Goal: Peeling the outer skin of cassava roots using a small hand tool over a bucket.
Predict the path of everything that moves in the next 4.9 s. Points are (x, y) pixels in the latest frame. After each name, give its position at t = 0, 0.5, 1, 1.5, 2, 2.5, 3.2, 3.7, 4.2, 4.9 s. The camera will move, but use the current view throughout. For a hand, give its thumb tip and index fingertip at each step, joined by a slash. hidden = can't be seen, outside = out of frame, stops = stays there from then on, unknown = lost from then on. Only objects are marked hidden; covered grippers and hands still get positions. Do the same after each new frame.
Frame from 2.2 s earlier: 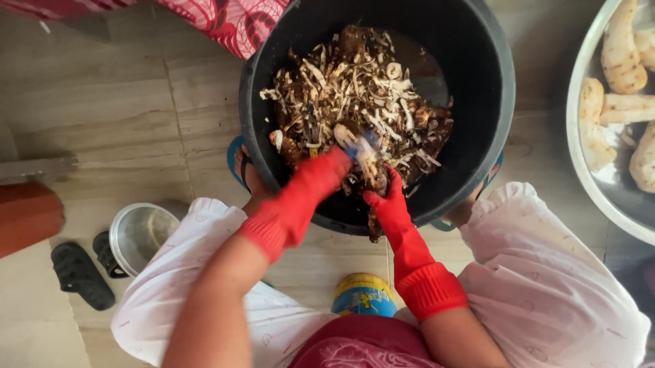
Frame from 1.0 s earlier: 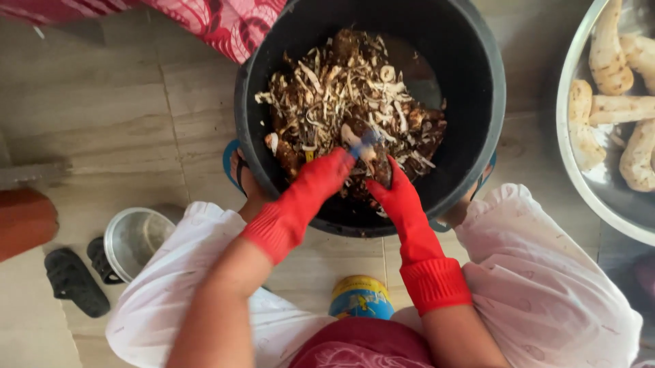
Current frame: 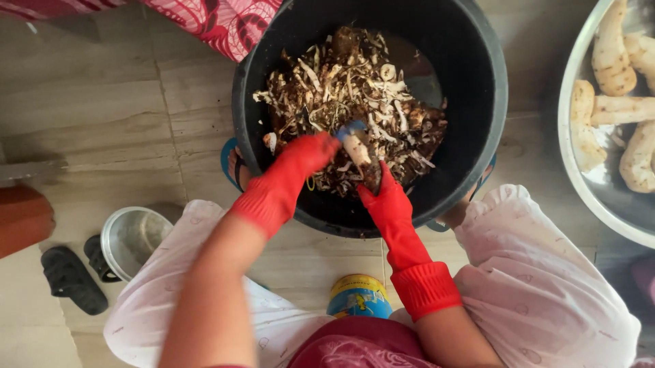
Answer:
long curved cassava root: (365, 166) (346, 150) (346, 152) (349, 151) (353, 149) (349, 161) stops
blue peeler: (346, 132) (315, 115) (317, 115) (324, 114) (322, 115) (330, 134) (335, 136) (320, 123) (339, 144) (341, 133)
left hand: (337, 140)/(330, 146) (305, 130)/(301, 129) (313, 123)/(304, 118) (323, 122)/(309, 128) (318, 124)/(312, 129) (325, 153)/(313, 148) (328, 144)/(319, 140) (317, 131)/(308, 138) (331, 156)/(317, 153) (335, 152)/(323, 150)
right hand: (358, 188)/(381, 163) (339, 183)/(352, 168) (334, 174)/(353, 161) (342, 173)/(355, 162) (351, 176)/(357, 170) (344, 182)/(356, 170) (346, 188)/(358, 164) (345, 189)/(359, 164) (343, 193)/(358, 173) (343, 193)/(360, 171)

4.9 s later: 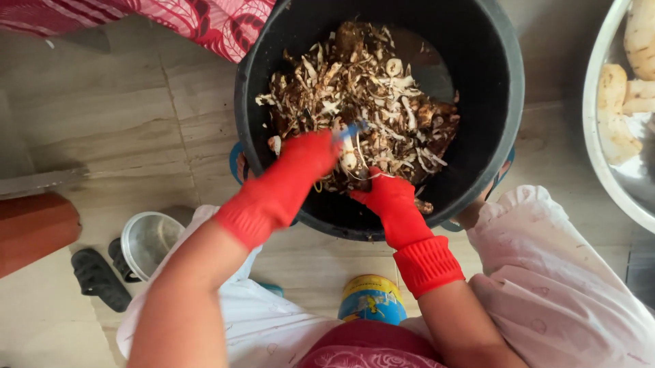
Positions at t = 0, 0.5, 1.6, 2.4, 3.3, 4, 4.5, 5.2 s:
long curved cassava root: (354, 162) (355, 161) (353, 165) (351, 167) (357, 150) (366, 174) (375, 184) (389, 173)
blue peeler: (347, 133) (356, 143) (339, 119) (326, 126) (334, 121) (333, 152) (363, 178) (357, 130)
left hand: (341, 152)/(330, 150) (349, 160)/(338, 160) (336, 126)/(321, 124) (320, 139)/(314, 136) (365, 179)/(334, 118) (356, 159)/(344, 156) (355, 194)/(349, 188) (354, 143)/(342, 146)
right hand: (350, 195)/(368, 171) (356, 197)/(373, 178) (362, 205)/(374, 182) (358, 209)/(371, 176) (332, 188)/(337, 146) (368, 214)/(383, 181) (357, 208)/(365, 176) (375, 193)/(386, 168)

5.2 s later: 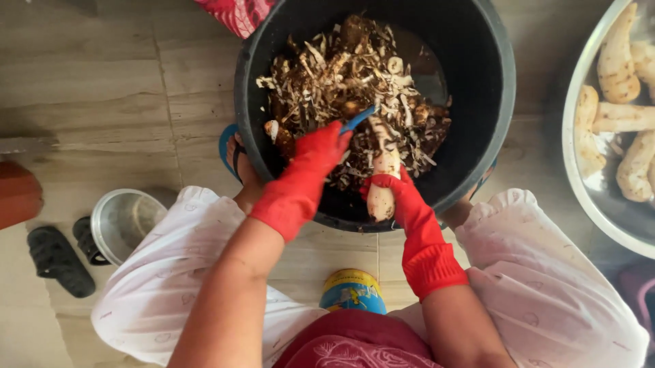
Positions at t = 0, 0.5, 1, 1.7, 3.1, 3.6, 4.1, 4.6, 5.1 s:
long curved cassava root: (385, 164) (387, 165) (390, 175) (416, 208) (415, 197) (403, 207) (389, 208) (379, 208) (384, 202)
blue peeler: (356, 121) (341, 108) (329, 106) (370, 157) (378, 140) (343, 115) (342, 133) (350, 159) (365, 154)
left hand: (352, 132)/(339, 135) (339, 122)/(331, 129) (328, 125)/(319, 125) (361, 174)/(354, 157) (374, 165)/(365, 147) (343, 140)/(336, 133) (338, 159)/(327, 139) (346, 194)/(334, 188) (361, 183)/(355, 168)
right hand: (371, 182)/(382, 160) (380, 177)/(381, 169) (400, 193)/(388, 189) (426, 220)/(398, 217) (415, 222)/(394, 221) (381, 244)/(405, 195) (363, 241)/(393, 189) (357, 247)/(383, 193) (355, 238)/(390, 186)

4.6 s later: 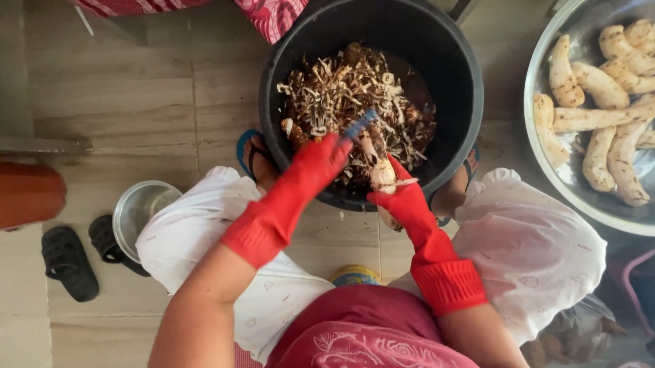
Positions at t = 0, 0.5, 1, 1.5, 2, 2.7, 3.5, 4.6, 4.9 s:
long curved cassava root: (381, 169) (385, 162) (392, 155) (380, 159) (374, 164) (374, 165) (368, 163) (373, 154) (387, 155)
blue peeler: (356, 128) (368, 132) (346, 110) (352, 117) (342, 121) (366, 146) (336, 123) (326, 114) (330, 104)
left hand: (353, 154)/(342, 158) (365, 154)/(359, 147) (346, 127)/(343, 133) (350, 139)/(337, 140) (336, 133)/(325, 132) (360, 161)/(343, 164) (332, 131)/(322, 129) (326, 129)/(326, 144) (341, 85)/(354, 87)
right hand: (364, 203)/(384, 158) (361, 193)/(389, 153) (369, 189)/(396, 152) (370, 201)/(386, 160) (371, 203)/(383, 161) (380, 196)/(385, 156) (385, 201)/(385, 161) (369, 200)/(389, 161) (379, 195)/(382, 170)

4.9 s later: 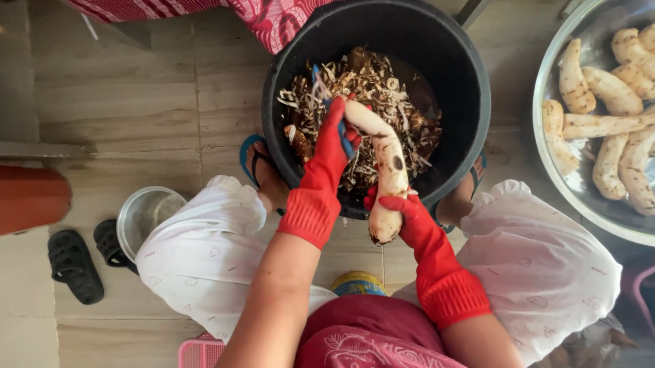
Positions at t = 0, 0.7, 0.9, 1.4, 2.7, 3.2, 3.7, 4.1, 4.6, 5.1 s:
long curved cassava root: (390, 164) (391, 181) (383, 176) (390, 177) (370, 189) (364, 189) (371, 180) (367, 185) (367, 181) (384, 181)
blue peeler: (333, 112) (361, 100) (363, 93) (373, 120) (363, 127) (358, 131) (368, 188) (360, 156) (338, 135) (336, 119)
left hand: (343, 93)/(357, 94) (346, 117)/(341, 113) (355, 112)/(358, 116) (364, 151)/(361, 136) (349, 144)/(347, 141) (340, 157)/(342, 142) (351, 198)/(347, 188) (348, 169)/(344, 160) (337, 149)/(331, 143) (335, 140)/(337, 141)
right hand: (382, 204)/(385, 178) (398, 197)/(399, 183) (393, 192)/(389, 186) (399, 187)/(384, 196) (357, 220)/(362, 191) (357, 222)/(358, 205) (352, 206)/(359, 194) (350, 214)/(357, 187) (354, 216)/(359, 185) (373, 195)/(370, 184)

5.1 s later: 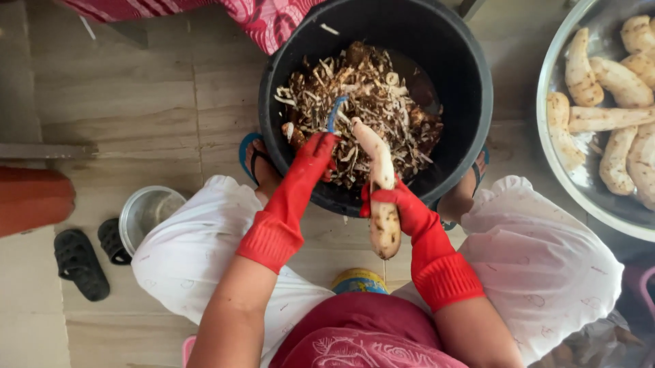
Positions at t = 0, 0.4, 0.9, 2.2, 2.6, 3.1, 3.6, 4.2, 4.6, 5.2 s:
long curved cassava root: (383, 179) (397, 183) (408, 181) (410, 167) (417, 187) (435, 212) (447, 177) (429, 153) (410, 167) (413, 142)
blue peeler: (334, 116) (349, 125) (335, 112) (368, 155) stops
yellow-handled metal peeler knife: hidden hidden hidden hidden (336, 141) (345, 150) (338, 122) (337, 124) (364, 61) (369, 45)
left hand: (333, 137)/(335, 138) (353, 154)/(348, 146) (339, 134)/(332, 131) (323, 146)/(314, 134) (334, 124)/(330, 112) (367, 130)/(364, 93) (370, 79)/(374, 56) (367, 64)/(370, 61) (390, 101)/(362, 7) (364, 71)/(357, 54)
right hand: (371, 193)/(369, 181) (406, 175)/(382, 184) (426, 156)/(385, 155) (428, 153)/(401, 150) (435, 169)/(387, 162) (459, 196)/(397, 203) (477, 155)/(410, 161) (432, 160)/(424, 147) (432, 160)/(383, 144) (406, 141)/(411, 124)

